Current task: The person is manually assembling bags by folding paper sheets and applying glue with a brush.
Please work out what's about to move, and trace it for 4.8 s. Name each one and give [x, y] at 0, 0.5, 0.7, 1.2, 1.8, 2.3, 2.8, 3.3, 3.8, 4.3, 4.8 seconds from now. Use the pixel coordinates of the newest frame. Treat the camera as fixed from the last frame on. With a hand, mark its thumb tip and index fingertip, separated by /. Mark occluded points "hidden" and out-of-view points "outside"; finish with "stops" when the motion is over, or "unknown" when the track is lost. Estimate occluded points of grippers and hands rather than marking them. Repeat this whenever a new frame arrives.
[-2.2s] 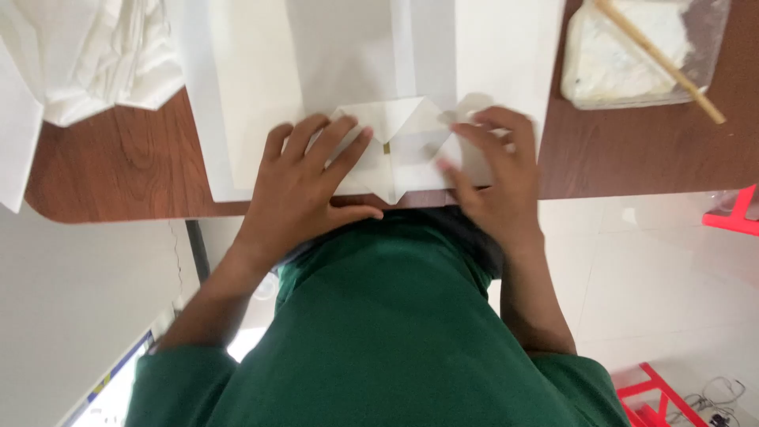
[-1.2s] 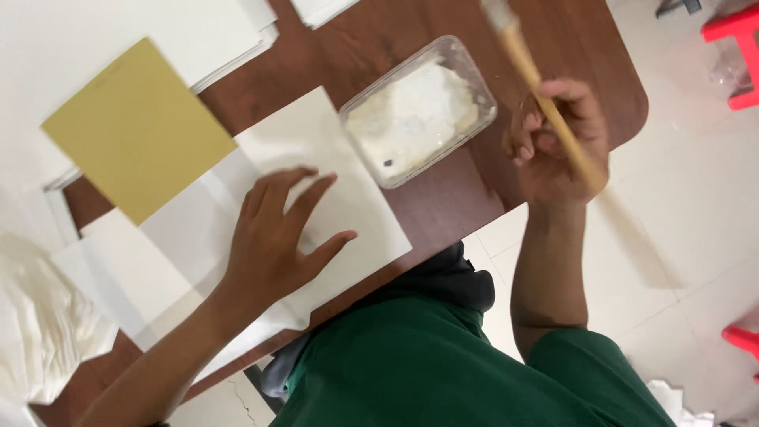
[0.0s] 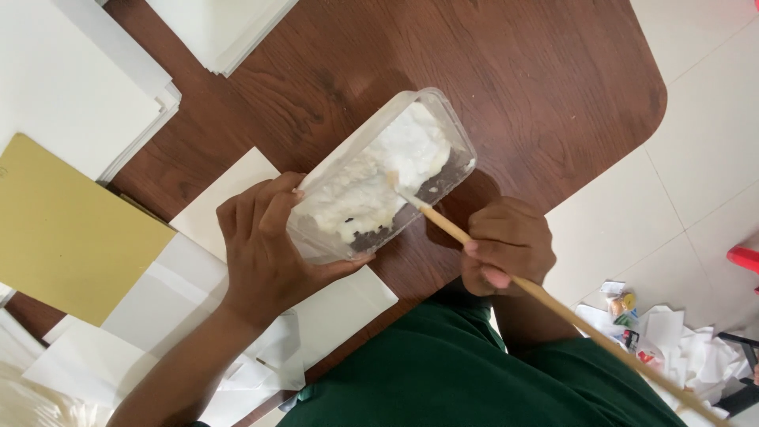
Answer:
wooden glue brush: [557, 306] [565, 299] [572, 273] [560, 275] [594, 231] [600, 272] [599, 242] [622, 239] [541, 226] [474, 233] outside
white folded paper bag: [172, 302] [172, 302] [172, 302] [172, 302] [172, 302] [172, 302] [172, 302] [172, 302] [172, 302] [172, 302] [237, 317]
left hand: [375, 249]/[299, 200] [373, 259]/[292, 185] [374, 256]/[294, 182] [375, 255]/[290, 179] [379, 261]/[297, 198] [380, 261]/[308, 214] [379, 252]/[309, 211] [374, 263]/[289, 170] [119, 369]/outside [243, 406]/[218, 399] [236, 409]/[214, 385]
right hand: [498, 279]/[469, 247] [499, 263]/[477, 236] [517, 236]/[502, 224] [492, 236]/[470, 213] [528, 205]/[496, 189] [540, 239]/[511, 216] [540, 215]/[511, 195] [567, 224]/[534, 200] [548, 220]/[529, 192] [514, 242]/[497, 211] outside

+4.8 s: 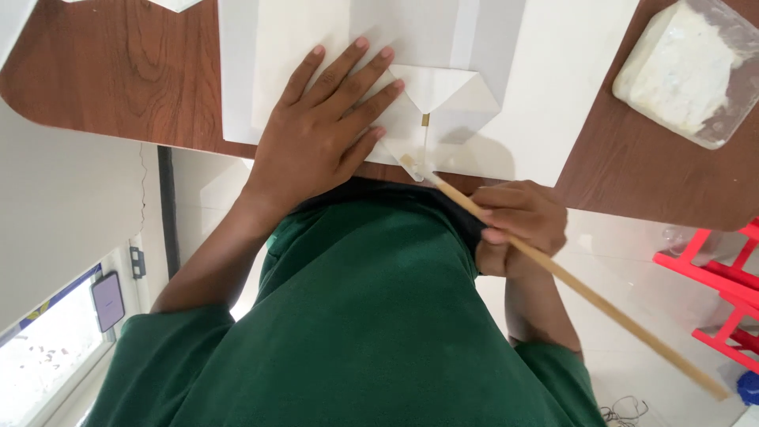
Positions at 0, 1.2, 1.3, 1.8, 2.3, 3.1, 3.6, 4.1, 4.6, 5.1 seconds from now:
wooden glue brush: [563, 275] [552, 249] [579, 247] [588, 233] [592, 261] [597, 217] [541, 290] [550, 273] [581, 257] [569, 284]
white folded paper bag: [421, 59] [427, 50] stops
left hand: [385, 123]/[402, 79] [384, 123]/[398, 78] [384, 123]/[398, 78] [373, 112]/[397, 74] [375, 107]/[399, 70] [376, 106]/[401, 72] [379, 107]/[403, 70] stops
right hand: [499, 230]/[487, 214] [465, 194]/[463, 190] [476, 198]/[474, 194] [477, 191]/[477, 193] [497, 212]/[493, 216] [538, 176]/[517, 191] [492, 239]/[486, 231] [496, 226]/[484, 218] [486, 211]/[466, 200] [506, 225]/[491, 210]

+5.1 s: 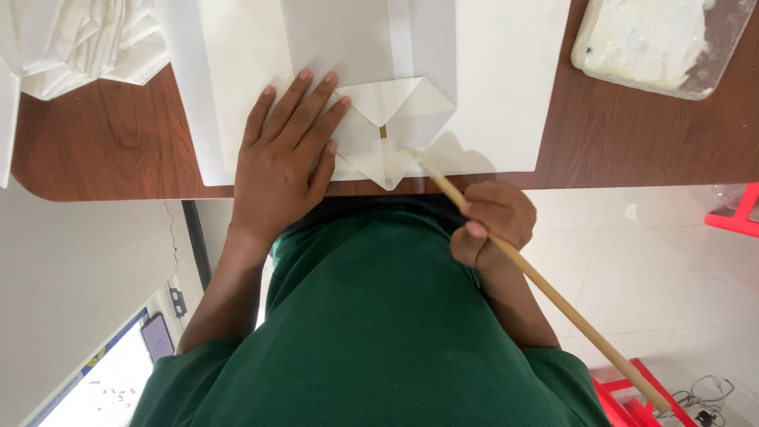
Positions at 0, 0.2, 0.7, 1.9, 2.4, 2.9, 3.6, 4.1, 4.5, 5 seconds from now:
wooden glue brush: [534, 275] [535, 270] [528, 248] [542, 122] [605, 75] [601, 65] [664, 35] stops
white folded paper bag: [374, 66] [374, 66] [375, 66] outside outside outside outside [380, 77] [378, 72] [378, 62]
left hand: [331, 137]/[346, 96] [332, 136]/[347, 96] [332, 138]/[348, 96] [590, 88]/[592, 102] [641, 18]/[656, 23] outside [354, 132]/[367, 122] [344, 121]/[351, 119] [355, 148]/[350, 126] [358, 140]/[347, 149]
right hand: [470, 224]/[462, 210] [459, 231]/[450, 223] [450, 217]/[438, 210] [687, 139]/[699, 146] [755, 97]/outside [743, 95]/outside [445, 206]/[461, 204] [395, 186]/[399, 185] [399, 183]/[410, 180] [408, 152]/[422, 134]

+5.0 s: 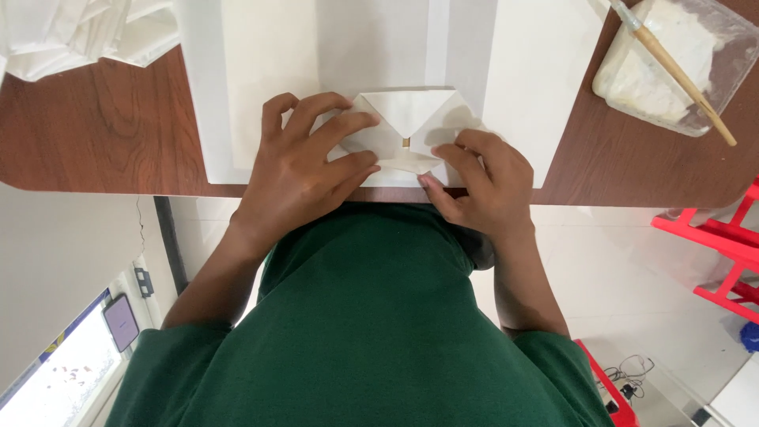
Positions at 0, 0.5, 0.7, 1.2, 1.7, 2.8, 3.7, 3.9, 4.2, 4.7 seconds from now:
white folded paper bag: [403, 69] [403, 64] [401, 63] [400, 62] [401, 61] [396, 53] [396, 57] [395, 57] [394, 55] [401, 57]
left hand: [378, 151]/[367, 161] [382, 154]/[365, 157] [381, 147]/[364, 151] [371, 139]/[395, 120] [394, 146]/[412, 126] [387, 145]/[401, 114] [382, 151]/[400, 107] [383, 150]/[401, 107] [383, 153]/[404, 71] [393, 156]/[406, 144]
right hand: [426, 166]/[442, 149] [441, 142]/[444, 143] [443, 137]/[444, 140] [437, 128]/[442, 131] [433, 126]/[444, 132] [417, 126]/[451, 101] [418, 146]/[458, 98] [395, 131]/[451, 97] [411, 115]/[440, 81] [466, 159]/[463, 144]

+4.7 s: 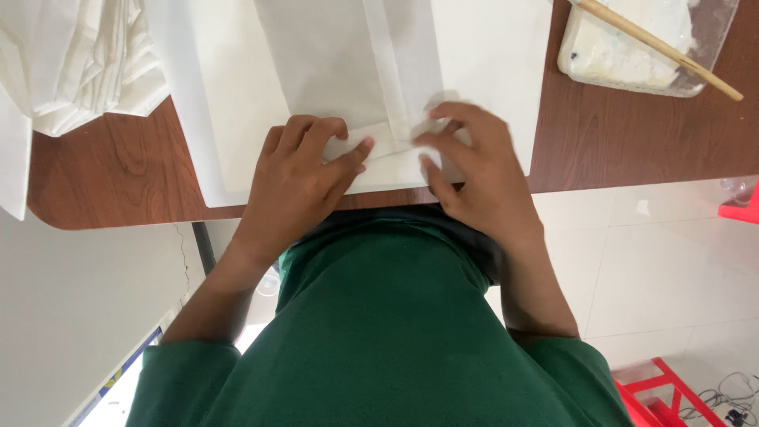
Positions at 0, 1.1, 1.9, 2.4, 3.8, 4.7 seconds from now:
white folded paper bag: [353, 69] [384, 98] [275, 156] [444, 117] [192, 44] outside
yellow cardboard template: hidden [242, 9] [59, 147] [131, 100] outside outside
left hand: [360, 158]/[367, 144] [263, 170]/[241, 153] [32, 260]/[13, 209] outside [281, 180]/[281, 157] [264, 350]/[280, 351]
right hand: [424, 149]/[417, 135] [490, 159]/[482, 136] [413, 203]/[419, 208] [534, 179]/[536, 166] [410, 159]/[397, 128] [350, 105]/[354, 114]

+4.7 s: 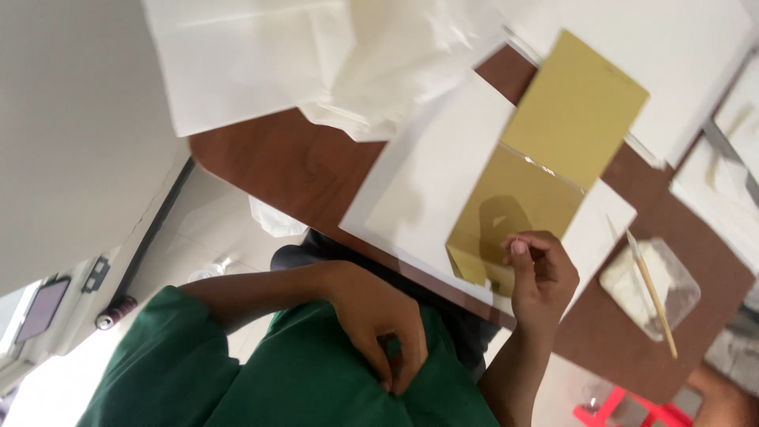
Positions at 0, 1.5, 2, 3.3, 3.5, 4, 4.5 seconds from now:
yellow cardboard template: [546, 168] [556, 175] [572, 175] [642, 169] [650, 172] [741, 200] [741, 200]
white paper sheet: [445, 184] [463, 184] [483, 190] [474, 177] [484, 179] [558, 212] [540, 195]
left hand: [386, 391]/[396, 397] [388, 172]/[380, 188] [409, 176]/[420, 155] [386, 182]/[383, 190] [400, 194]/[395, 206] [550, 276]/[544, 274] [516, 273]/[535, 248]
right hand: [520, 242]/[512, 246] [510, 285]/[534, 265] [507, 281]/[527, 267] [518, 275]/[525, 253] [516, 275]/[524, 254] [515, 275]/[542, 251] [513, 277]/[552, 248]

